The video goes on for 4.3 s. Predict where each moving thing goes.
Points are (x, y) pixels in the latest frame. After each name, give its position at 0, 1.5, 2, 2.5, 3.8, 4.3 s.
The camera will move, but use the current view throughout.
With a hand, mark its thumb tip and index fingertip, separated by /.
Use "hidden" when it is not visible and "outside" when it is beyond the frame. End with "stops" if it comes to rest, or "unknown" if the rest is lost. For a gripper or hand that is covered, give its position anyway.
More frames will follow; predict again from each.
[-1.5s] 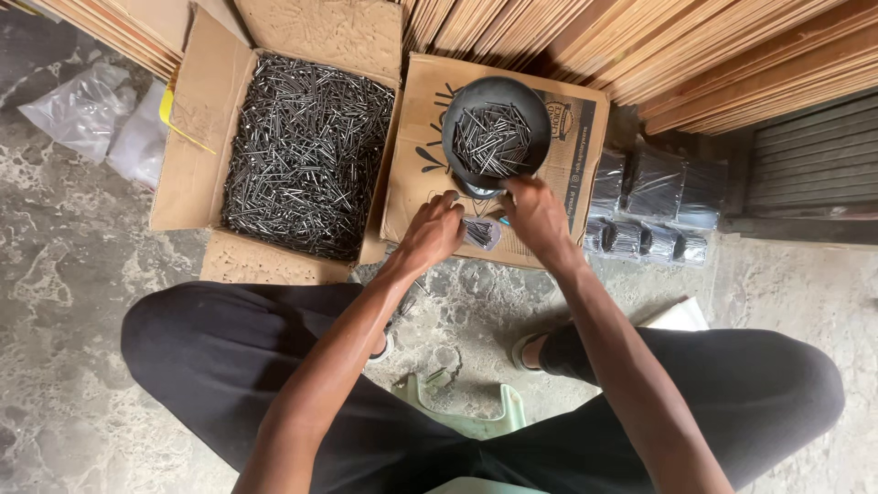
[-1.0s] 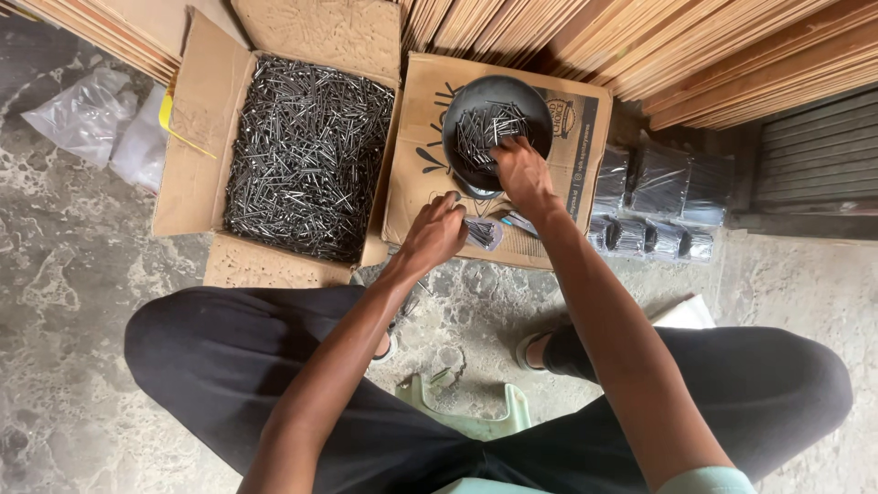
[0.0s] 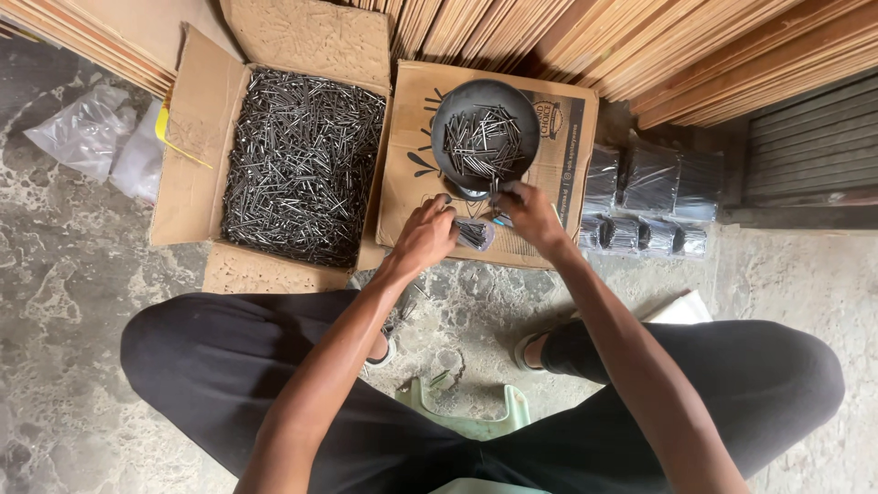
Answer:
left hand: (452, 229)/(452, 225) (454, 232)/(471, 217) (439, 232)/(449, 234) stops
right hand: (489, 202)/(488, 198) (497, 249)/(489, 235) (496, 241)/(497, 235) (477, 176)/(479, 164) (481, 230)/(474, 224) (479, 246)/(480, 237)

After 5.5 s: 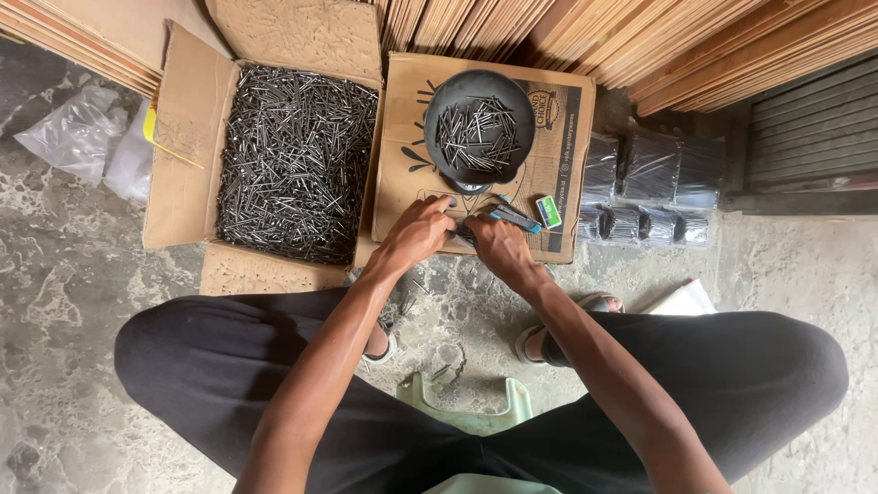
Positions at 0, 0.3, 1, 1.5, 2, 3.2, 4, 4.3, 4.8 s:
left hand: (439, 229)/(451, 233) (446, 230)/(459, 229) (445, 234)/(438, 232) (439, 229)/(449, 229) (416, 219)/(438, 200) (441, 231)/(455, 236) (456, 228)/(452, 222) stops
right hand: (483, 248)/(470, 242) (482, 248)/(482, 248) (490, 169)/(486, 158) (480, 141)/(481, 133) (472, 221)/(469, 214) (484, 240)/(469, 241) (486, 234)/(485, 230) (477, 171)/(478, 155) (478, 171)/(474, 164)

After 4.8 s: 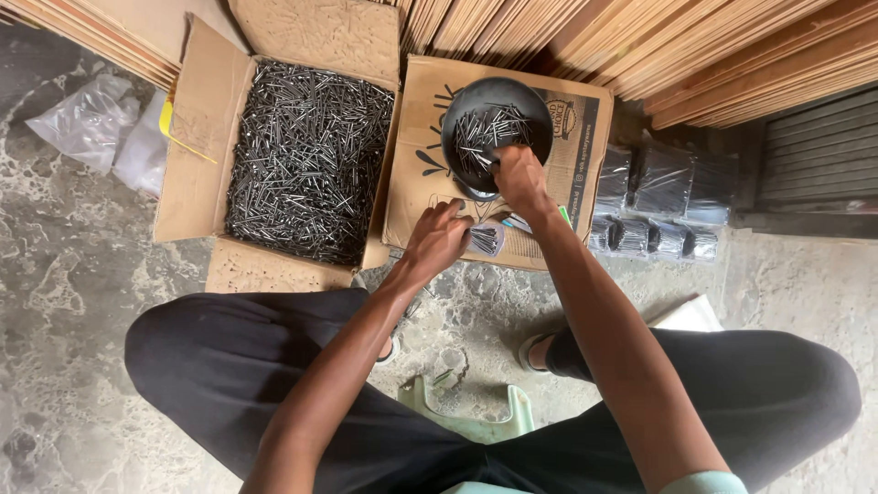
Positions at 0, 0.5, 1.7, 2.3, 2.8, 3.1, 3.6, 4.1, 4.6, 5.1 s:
right hand: (494, 178)/(490, 171) (488, 213)/(485, 201) (492, 233)/(487, 228) (480, 177)/(484, 159) (492, 161)/(496, 154) (488, 184)/(486, 174) (484, 247)/(484, 243) (489, 241)/(482, 240) (480, 249)/(480, 243) (498, 208)/(500, 204)

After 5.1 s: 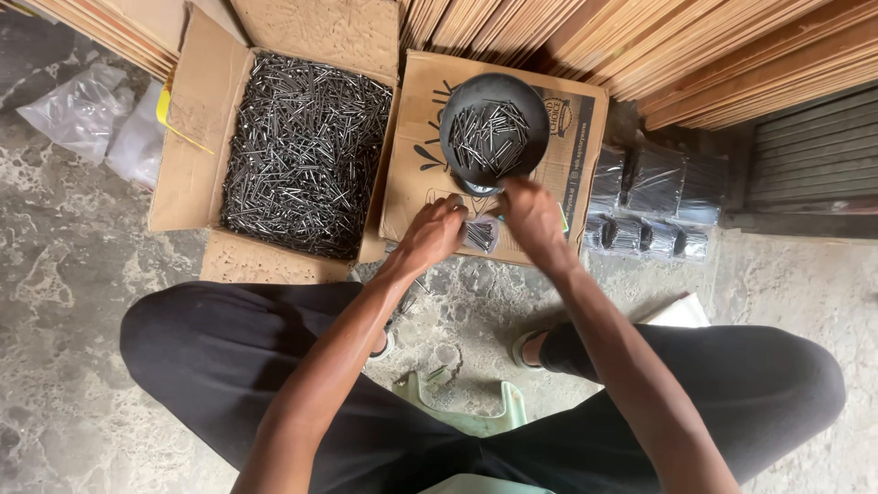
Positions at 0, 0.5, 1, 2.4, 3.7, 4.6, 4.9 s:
left hand: (463, 227)/(461, 223) (460, 224)/(462, 217) (456, 232)/(463, 233) (447, 235)/(455, 232) (446, 232)/(456, 234) (452, 229)/(455, 231) (452, 226)/(453, 228)
right hand: (496, 202)/(497, 199) (511, 164)/(503, 152) (509, 156)/(500, 154) (486, 239)/(484, 231) (485, 249)/(480, 246) (509, 136)/(499, 100) (497, 168)/(485, 143)

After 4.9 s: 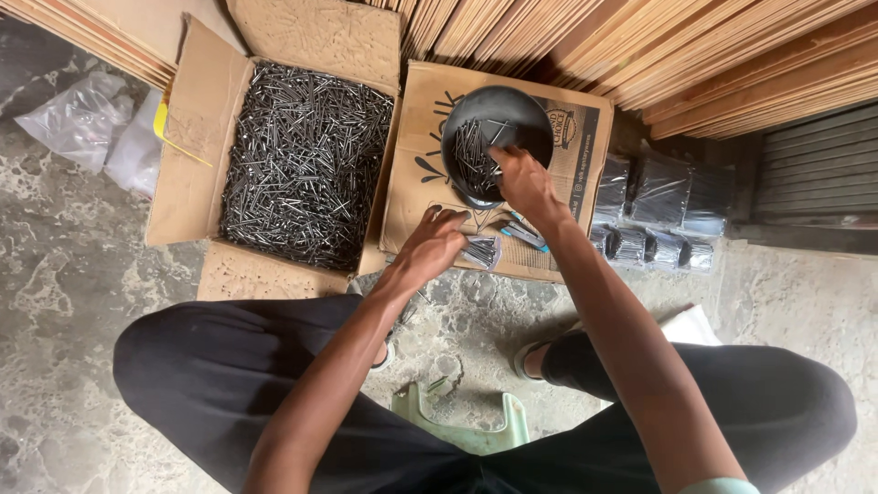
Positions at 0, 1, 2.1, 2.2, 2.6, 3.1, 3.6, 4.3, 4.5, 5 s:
right hand: (500, 184)/(488, 158) (513, 177)/(507, 174) (487, 256)/(487, 253) (486, 253)/(489, 251) (488, 254)/(491, 254) (490, 255)/(487, 252) (497, 269)/(499, 272) (488, 268)/(488, 264) (503, 248)/(501, 247) (504, 179)/(500, 169)

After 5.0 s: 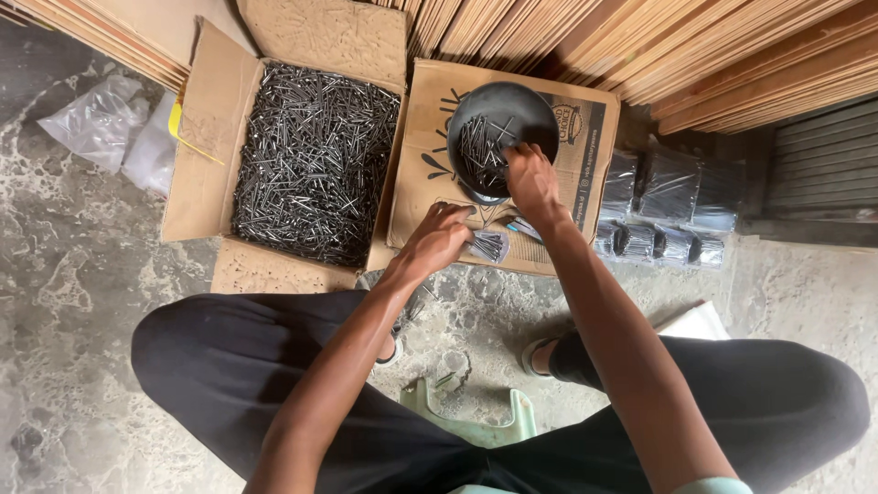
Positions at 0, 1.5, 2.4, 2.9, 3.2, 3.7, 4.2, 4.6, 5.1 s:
right hand: (510, 172)/(506, 162) (505, 250)/(511, 248) (505, 259)/(507, 257) (500, 258)/(494, 258) (502, 258)/(491, 256) (502, 251)/(487, 238) (492, 255)/(491, 254) (488, 249)/(494, 249) (494, 254)/(492, 251)

